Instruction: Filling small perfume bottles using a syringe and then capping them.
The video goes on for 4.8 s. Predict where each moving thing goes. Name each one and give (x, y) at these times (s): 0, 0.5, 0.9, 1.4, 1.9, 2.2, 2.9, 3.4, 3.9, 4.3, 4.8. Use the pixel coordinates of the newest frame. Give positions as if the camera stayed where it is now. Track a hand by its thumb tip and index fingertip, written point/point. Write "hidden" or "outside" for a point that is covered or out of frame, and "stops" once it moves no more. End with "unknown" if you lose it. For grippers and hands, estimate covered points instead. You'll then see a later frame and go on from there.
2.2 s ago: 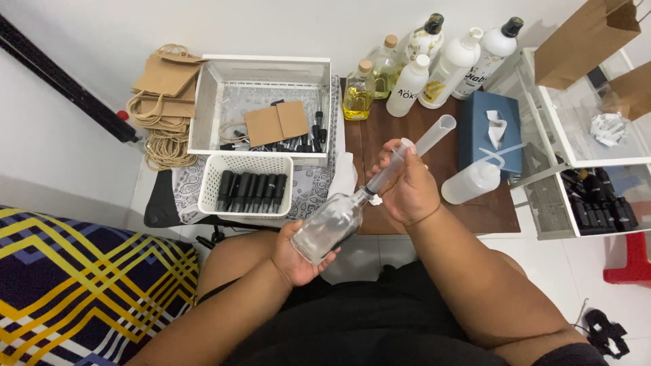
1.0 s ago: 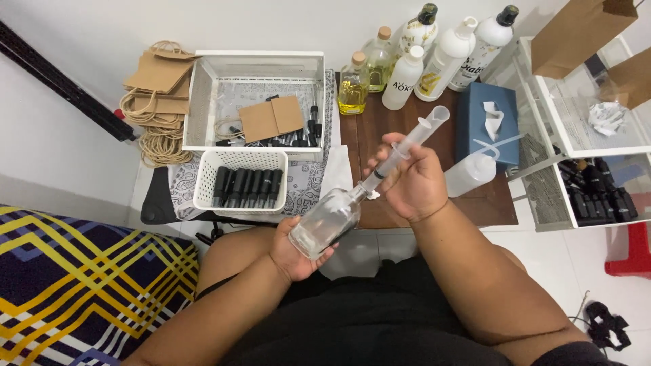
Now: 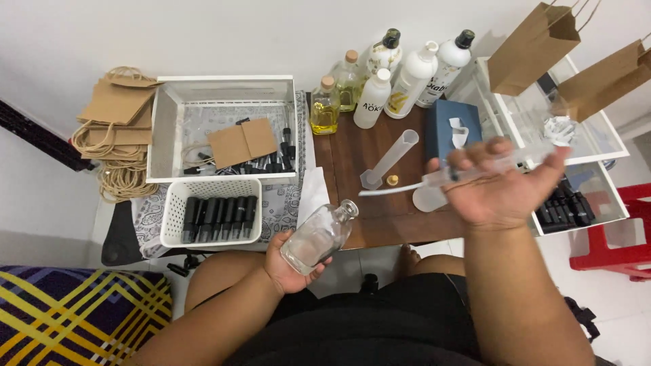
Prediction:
plastic syringe with tube: (476, 170) (520, 140) (513, 140) (511, 142) (503, 142) (498, 141) (497, 141) (498, 143) (513, 140) (435, 174) (412, 176)
right hand: (569, 142)/(507, 155) (607, 140)/(545, 131) (593, 137)/(534, 132) (589, 142)/(531, 136) (573, 137)/(523, 134) (563, 133)/(517, 131) (547, 134)/(513, 131) (540, 133)/(515, 133) (579, 129)/(554, 111) (484, 152)/(459, 140) (437, 161)/(417, 143)

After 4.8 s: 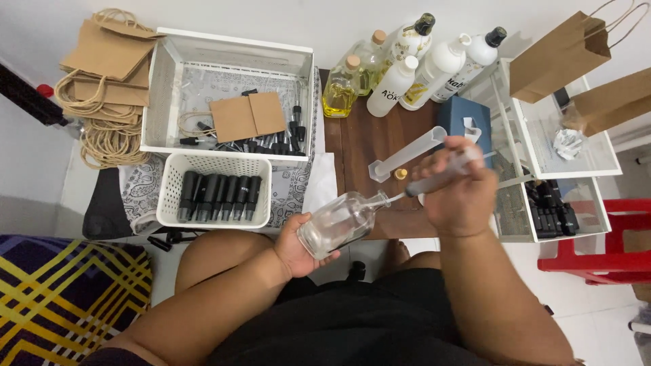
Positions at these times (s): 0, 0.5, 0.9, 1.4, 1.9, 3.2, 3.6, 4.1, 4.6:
plastic syringe with tube: (442, 176) (416, 178) (423, 180) (425, 178) (414, 178) (425, 182) stops
left hand: (311, 215)/(334, 219) (315, 215)/(337, 223) (317, 218)/(339, 225) (319, 214)/(342, 221) (315, 213)/(335, 221) (313, 234)/(322, 209) stops
right hand: (472, 164)/(453, 142) (437, 160)/(422, 149) (460, 157)/(425, 158) (476, 158)/(427, 163) (444, 163)/(427, 152) (460, 165)/(430, 160) (462, 162)/(426, 162) (474, 164)/(429, 171) (486, 165)/(430, 173)

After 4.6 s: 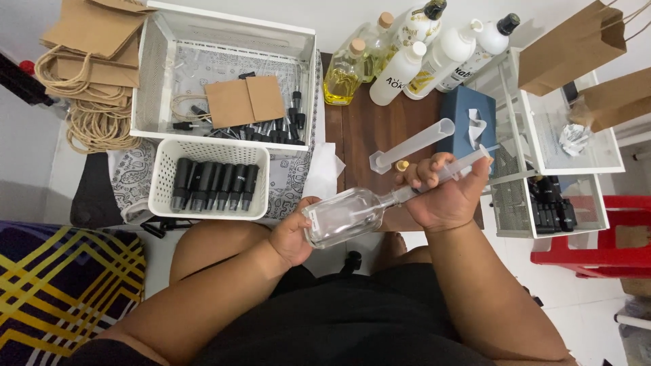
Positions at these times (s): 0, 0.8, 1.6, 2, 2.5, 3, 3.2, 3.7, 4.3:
clear glass bottle: (345, 216) (345, 213) (346, 215) (347, 217) (348, 218) (340, 219) (333, 219) (320, 223) (358, 183)
plastic syringe with tube: (433, 177) (422, 174) (425, 172) (430, 174) (437, 176) (439, 177) (425, 182) (419, 187) (417, 148)
left hand: (309, 225)/(320, 203) (312, 223)/(320, 203) (316, 223)/(320, 203) (315, 225)/(322, 203) (316, 227)/(324, 205) (307, 219)/(327, 201) (299, 210)/(331, 203) (296, 207)/(323, 217) (330, 216)/(339, 228)
right hand: (494, 161)/(435, 168) (469, 160)/(432, 148) (464, 156)/(431, 149) (472, 155)/(430, 160) (490, 161)/(436, 168) (453, 177)/(426, 171) (399, 185)/(383, 178) (352, 206)/(346, 197) (371, 169)/(376, 164)

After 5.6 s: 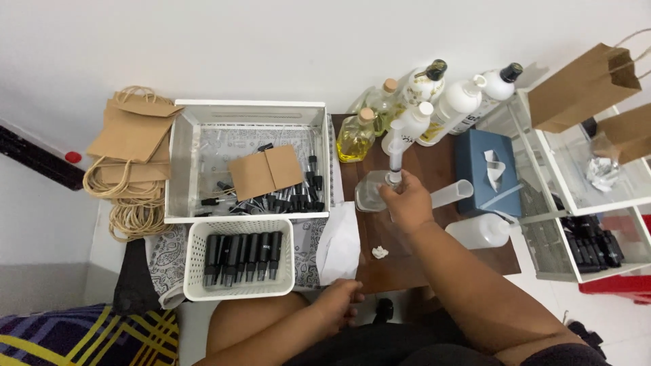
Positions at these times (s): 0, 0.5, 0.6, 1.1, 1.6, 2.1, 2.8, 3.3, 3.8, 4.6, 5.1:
plastic squeeze wash bottle: (478, 233) (478, 233) (478, 233) (508, 239) (522, 243) (575, 241) (590, 216) (594, 205) (612, 202) outside outside
left hand: (360, 283)/(360, 285) (345, 282)/(353, 289) (341, 283)/(347, 292) (307, 279)/(331, 290) unknown
right hand: (381, 185)/(394, 173) (458, 259)/(470, 262) (483, 252)/(508, 250) (448, 242)/(476, 225) (462, 236)/(490, 221) (505, 227)/(553, 199) (538, 203)/(570, 173) (549, 203)/(568, 166) (564, 197)/(584, 162) (602, 181)/(635, 145) (627, 177)/outside

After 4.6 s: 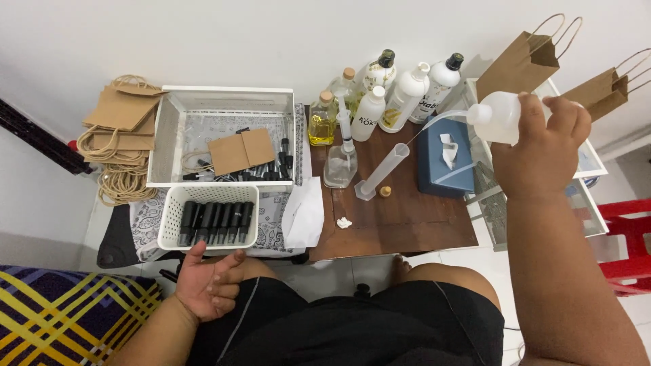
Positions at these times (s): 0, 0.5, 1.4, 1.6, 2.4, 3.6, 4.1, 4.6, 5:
plastic squeeze wash bottle: (512, 118) (525, 108) (536, 98) (540, 95) (547, 85) (484, 148) (436, 198) (427, 197) (430, 197)
left hand: (202, 244)/(239, 255) (203, 244)/(238, 256) (203, 244)/(233, 258) (203, 244)/(231, 259) (204, 243)/(228, 260) (203, 246)/(226, 264) (209, 243)/(232, 261) (276, 242)/(287, 252) (393, 184)/(365, 147)
right hand: (508, 135)/(522, 99) (524, 129)/(539, 88) (535, 118)/(556, 76) (539, 118)/(558, 75) (546, 107)/(568, 60) (466, 160)/(506, 137) (419, 201)/(446, 194) (401, 219)/(436, 203) (409, 223)/(434, 207)

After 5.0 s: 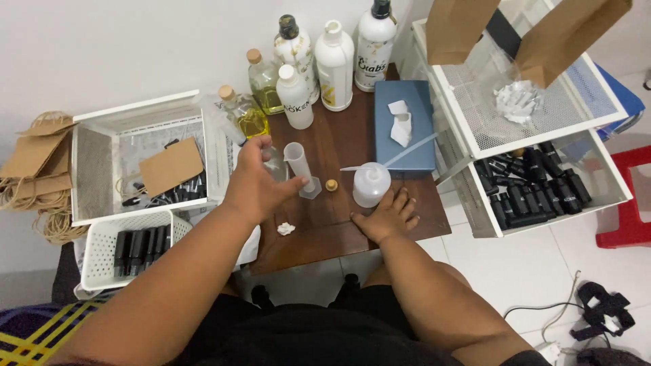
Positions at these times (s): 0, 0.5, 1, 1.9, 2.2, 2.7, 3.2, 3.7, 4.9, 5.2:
plastic graduated cylinder: (301, 170) (279, 163) (287, 176) (298, 194) (318, 215) (303, 200) (298, 212) (304, 210) (311, 219) (316, 218)
left hand: (303, 184)/(269, 144) (281, 167)/(263, 146) outside (302, 211)/(298, 184) (321, 222)/(315, 204) (296, 201)/(292, 173) (304, 217)/(300, 177) (250, 244)/(239, 226) (233, 280)/(234, 248) (238, 275)/(241, 250)
right hand: (357, 215)/(392, 190) (355, 211)/(393, 190) (352, 212)/(398, 188) (356, 212)/(395, 190) (355, 211)/(395, 191) (355, 211)/(395, 191) (354, 212)/(395, 190) (366, 214)/(399, 186) (297, 205)/(314, 190) (302, 214)/(319, 198)

